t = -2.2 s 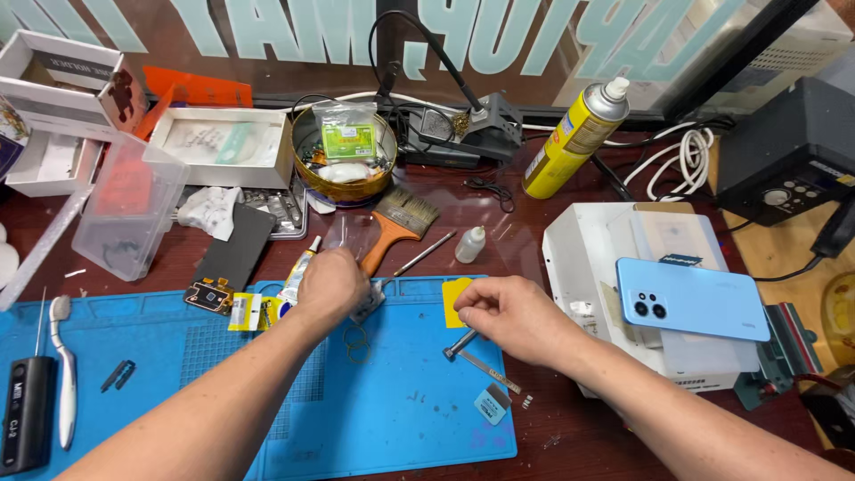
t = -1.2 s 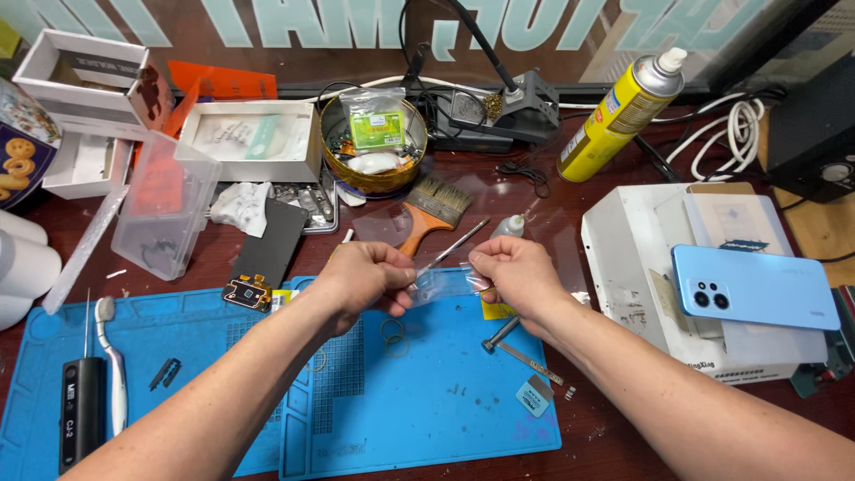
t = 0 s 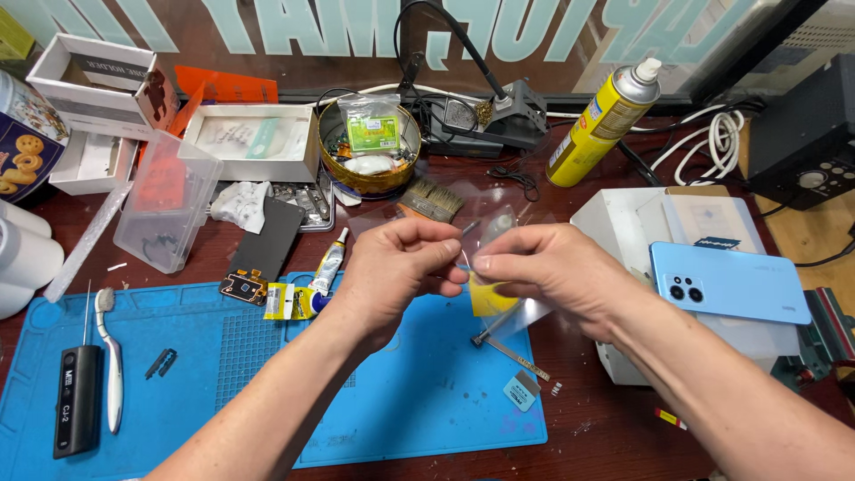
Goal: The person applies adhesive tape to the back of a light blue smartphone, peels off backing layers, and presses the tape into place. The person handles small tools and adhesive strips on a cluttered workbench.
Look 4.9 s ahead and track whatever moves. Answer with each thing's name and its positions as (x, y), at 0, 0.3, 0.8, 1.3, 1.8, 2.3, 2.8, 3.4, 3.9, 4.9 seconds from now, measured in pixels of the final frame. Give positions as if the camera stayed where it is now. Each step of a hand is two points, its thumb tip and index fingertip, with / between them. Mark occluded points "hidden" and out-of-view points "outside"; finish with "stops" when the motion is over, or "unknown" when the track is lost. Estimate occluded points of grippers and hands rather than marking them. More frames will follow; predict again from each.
black razor blade: (717, 242) (717, 242) (717, 242) (790, 247) (779, 244) (764, 245) (769, 246) (769, 247) (771, 244) (758, 239)
clear plastic backing sheet: (508, 294) (579, 321) (633, 283) (687, 244) stops
thin transparent plastic film: (474, 227) (559, 217) (817, 260) (819, 250) (803, 241) (779, 242) (767, 240) (778, 225) hidden hidden
left hand: (456, 246)/(459, 238) (540, 247)/(535, 247) (662, 236)/(650, 195) (741, 241)/(732, 233) (730, 238)/(722, 231) (720, 240)/(712, 230) (723, 242)/(715, 234) (722, 250)/(716, 226) (724, 269)/(667, 242) (725, 270)/(671, 243)
right hand: (484, 264)/(479, 263) (569, 268)/(551, 258) (813, 223)/(787, 216) (816, 259)/(796, 254) (802, 248)/(784, 242) (784, 249)/(772, 235) (776, 249)/(764, 240) (785, 235)/(779, 209) (753, 245)/(744, 235) (743, 246)/(736, 237)

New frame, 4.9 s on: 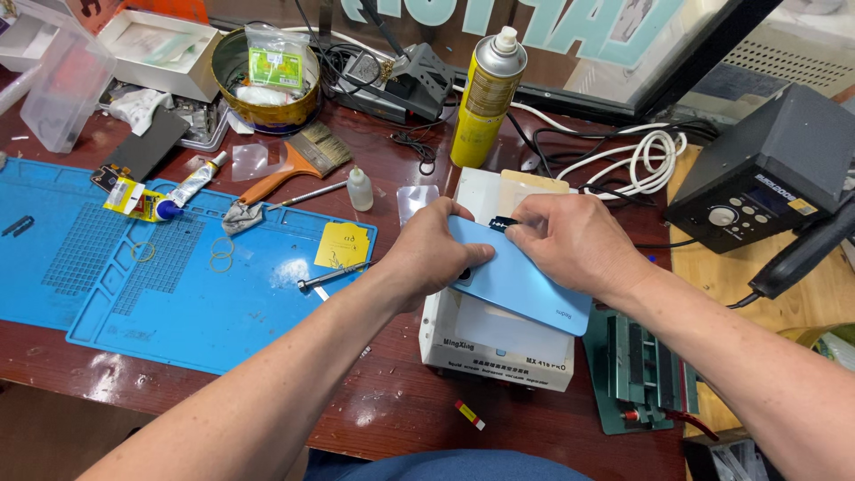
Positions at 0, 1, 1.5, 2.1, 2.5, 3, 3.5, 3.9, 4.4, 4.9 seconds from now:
left hand: (493, 256)/(468, 225) (494, 255)/(470, 226) (501, 222)/(495, 209) (498, 223)/(489, 221) (496, 223)/(488, 222) stops
right hand: (514, 236)/(520, 229) (512, 234)/(517, 228) (535, 237)/(529, 220) (526, 234)/(518, 217) (526, 232)/(516, 219) (553, 220)/(550, 207) (520, 231)/(520, 223) stops

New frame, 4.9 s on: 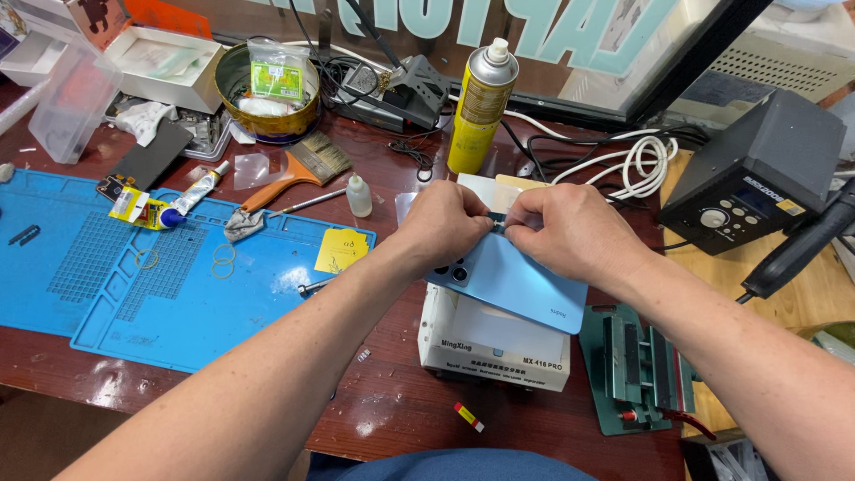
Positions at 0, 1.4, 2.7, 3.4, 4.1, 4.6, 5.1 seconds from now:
right hand: (511, 233)/(515, 228) (508, 239)/(514, 237) (508, 231)/(513, 227) (511, 236)/(512, 232) (505, 228)/(511, 225) (502, 228)/(508, 223) (534, 243)/(534, 237)

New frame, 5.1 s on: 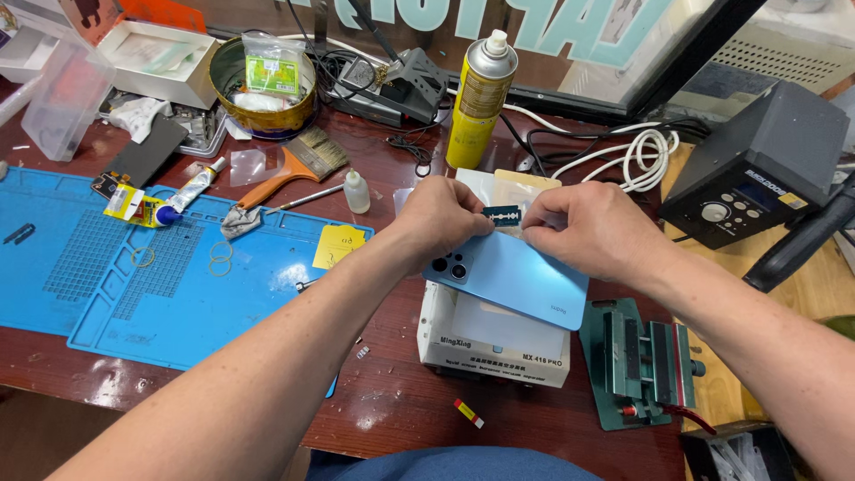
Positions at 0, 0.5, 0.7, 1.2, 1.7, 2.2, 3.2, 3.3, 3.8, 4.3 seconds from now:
right hand: (531, 238)/(531, 232) (525, 234)/(530, 229) (524, 234)/(528, 227) (527, 234)/(529, 230) (523, 235)/(526, 232) (521, 238)/(521, 234) (528, 233)/(530, 212) (521, 236)/(521, 215) (523, 239)/(518, 221) (522, 240)/(516, 224)

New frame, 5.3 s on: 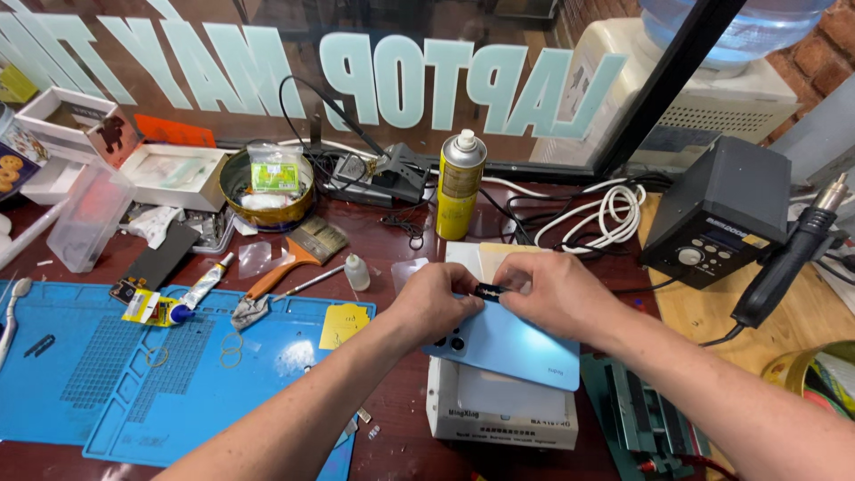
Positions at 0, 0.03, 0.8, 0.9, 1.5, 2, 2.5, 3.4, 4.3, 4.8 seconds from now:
small translucent dropper bottle: (357, 273) (357, 273) (357, 273) (357, 273) (353, 271) (397, 287) (449, 306) (357, 266) (357, 277) (357, 277)
left hand: (481, 303)/(475, 296) (481, 304)/(475, 297) (481, 307)/(477, 300) (478, 304)/(477, 298) (363, 277)/(339, 261) (399, 306)/(392, 268) (437, 325)/(444, 286) (365, 277)/(348, 252) (481, 322)/(456, 277) (480, 324)/(465, 289)

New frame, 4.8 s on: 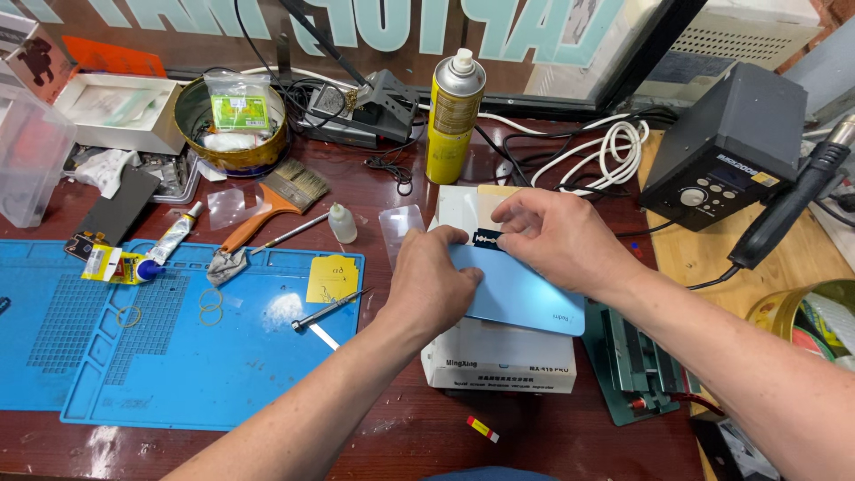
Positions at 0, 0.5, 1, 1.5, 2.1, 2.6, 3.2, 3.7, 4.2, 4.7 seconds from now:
left hand: (478, 275)/(461, 238) (479, 274)/(462, 239) (479, 275)/(462, 238) (480, 277)/(456, 226) (489, 240)/(476, 229) (482, 242)/(473, 240) stops
right hand: (503, 242)/(497, 217) (505, 248)/(497, 222) (496, 242)/(488, 220) (497, 245)/(492, 230) (504, 245)/(495, 218) (521, 245)/(518, 248) (515, 249)/(516, 251) (510, 251)/(510, 255) (511, 251)/(514, 256) (519, 244)/(521, 238)

